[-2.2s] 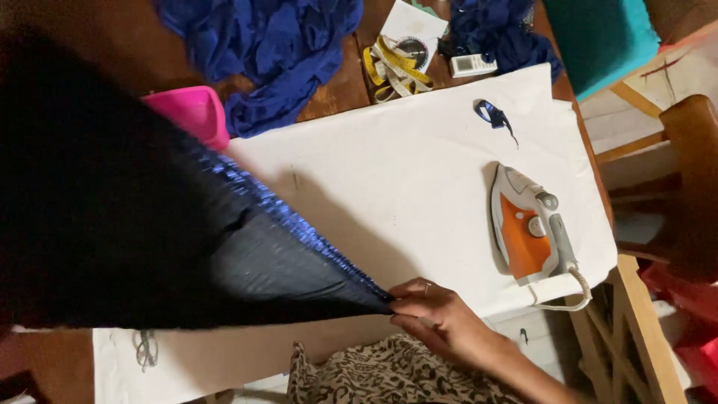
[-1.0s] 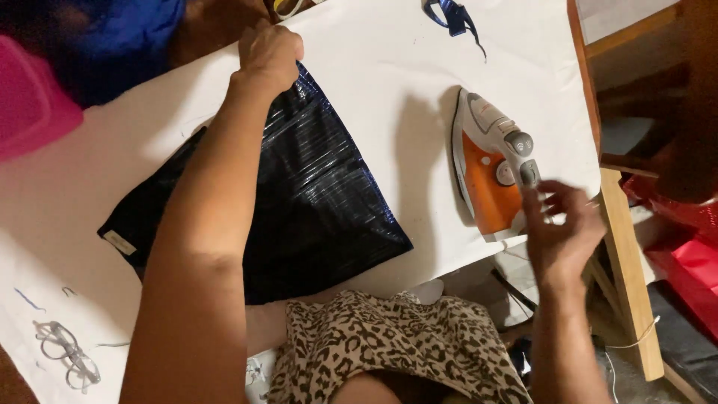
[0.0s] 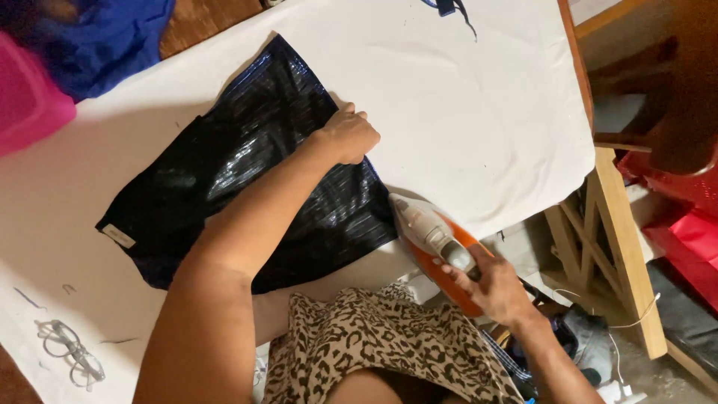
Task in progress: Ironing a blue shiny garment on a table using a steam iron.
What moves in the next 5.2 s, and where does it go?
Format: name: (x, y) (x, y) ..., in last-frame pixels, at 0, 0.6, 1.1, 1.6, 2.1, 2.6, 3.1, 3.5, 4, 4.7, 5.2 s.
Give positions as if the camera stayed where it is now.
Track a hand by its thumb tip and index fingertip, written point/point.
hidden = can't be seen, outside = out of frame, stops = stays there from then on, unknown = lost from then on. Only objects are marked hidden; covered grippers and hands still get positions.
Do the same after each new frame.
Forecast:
shiny dark blue garment: (241, 180) (239, 177) (246, 178) (242, 178) (243, 180) (244, 183) (261, 194) (259, 195) (263, 195) (268, 198) (271, 197)
orange and white steam iron: (442, 249) (425, 233) (477, 253) (416, 213) (420, 197) (404, 195) (370, 160) (361, 149) (348, 138) (331, 124) (345, 133)
left hand: (357, 150)/(358, 151) (354, 154)/(348, 144) (356, 155)/(340, 149) (353, 152)/(349, 142) (328, 123)/(321, 111) (327, 122)/(321, 112) (289, 101)/(272, 82) (267, 67)/(267, 63) (269, 64)/(259, 54) (262, 63)/(252, 54) (263, 63)/(255, 54)
right hand: (442, 268)/(459, 263) (419, 250)/(440, 246) (483, 270)/(496, 268) (413, 222)/(433, 220) (419, 207)/(439, 205) (398, 204)/(419, 204) (360, 157)/(382, 144) (349, 142)/(376, 131) (336, 127)/(363, 127) (311, 109)/(340, 109) (326, 120)/(356, 125)

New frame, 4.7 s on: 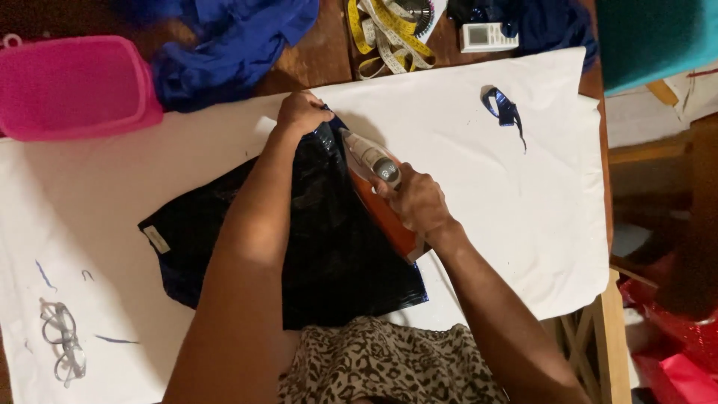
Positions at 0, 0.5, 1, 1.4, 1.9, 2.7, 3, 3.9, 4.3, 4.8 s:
orange and white steam iron: (384, 191) (393, 202) (420, 237) (440, 259) (457, 260) (411, 197) (435, 246) (464, 265) (507, 258) (512, 263)
left hand: (331, 116)/(324, 105) (331, 115)/(325, 105) (330, 116)/(323, 105) (329, 114)/(322, 103) (329, 113)/(323, 103) (332, 110)/(323, 104) (333, 112)/(323, 103) (351, 153)/(344, 147) (375, 206)/(371, 198) (382, 207)/(379, 207)
right hand: (375, 178)/(398, 182) (386, 190)/(407, 198) (420, 232)/(438, 239) (438, 261)/(458, 270) (448, 270)/(468, 271) (404, 190)/(423, 188) (437, 254)/(453, 241) (462, 270)/(482, 274) (506, 249)/(536, 231) (418, 265)/(426, 251)

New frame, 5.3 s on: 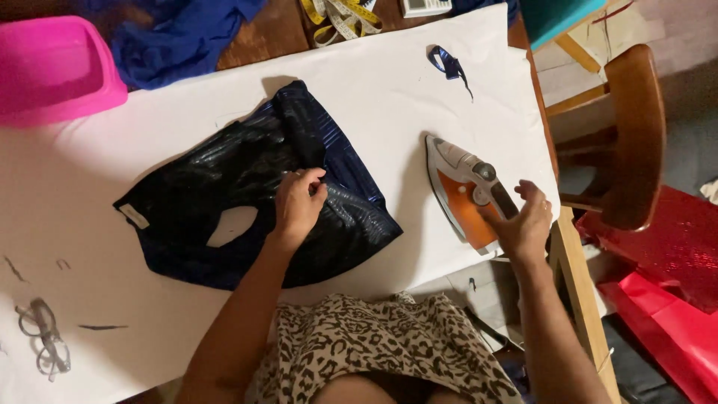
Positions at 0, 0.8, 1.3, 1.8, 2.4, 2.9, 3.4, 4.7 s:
shiny dark blue garment: (265, 193) (259, 198) (257, 202) (260, 206) (87, 259) (299, 199) (305, 194) (299, 199)
orange and white steam iron: (471, 193) (472, 194) (478, 197) (478, 197) (478, 197) (478, 197) (478, 197) (401, 212)
left hand: (323, 187)/(322, 176) (318, 191)/(321, 182) (311, 200)/(313, 187) (295, 212)/(296, 201) outside (337, 73)/(340, 72) (339, 78)/(342, 76) (346, 76)/(342, 74)
right hand: (483, 214)/(519, 184) (474, 192)/(501, 184) (409, 189)/(411, 179) (347, 149)/(356, 143) (375, 259)/(357, 261) (410, 264)/(406, 260) (410, 261)/(415, 267) (404, 213)/(420, 219)

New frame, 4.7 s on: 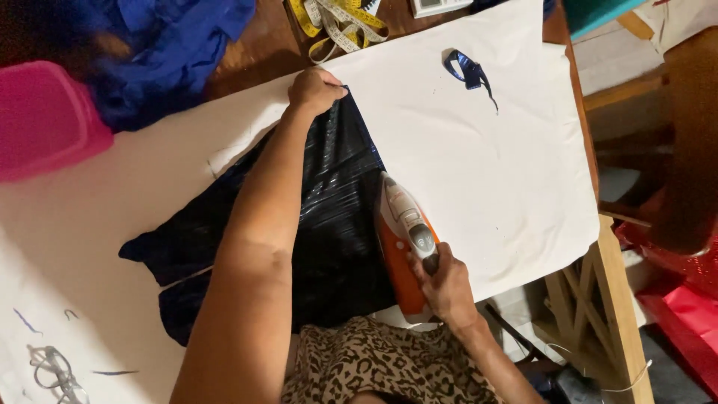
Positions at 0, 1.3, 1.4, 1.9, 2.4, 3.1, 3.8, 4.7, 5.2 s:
orange and white steam iron: (409, 247) (384, 177) (381, 172) (382, 180) (429, 274) (429, 263) (435, 233) (413, 213) (448, 255)
right hand: (411, 257)/(430, 261) (380, 171)/(406, 177) (377, 167)/(405, 174) (380, 178)/(403, 184) (435, 295)/(447, 286) (432, 293)/(438, 267) (429, 241)/(452, 226) (413, 217)/(430, 212) (446, 271)/(443, 250)

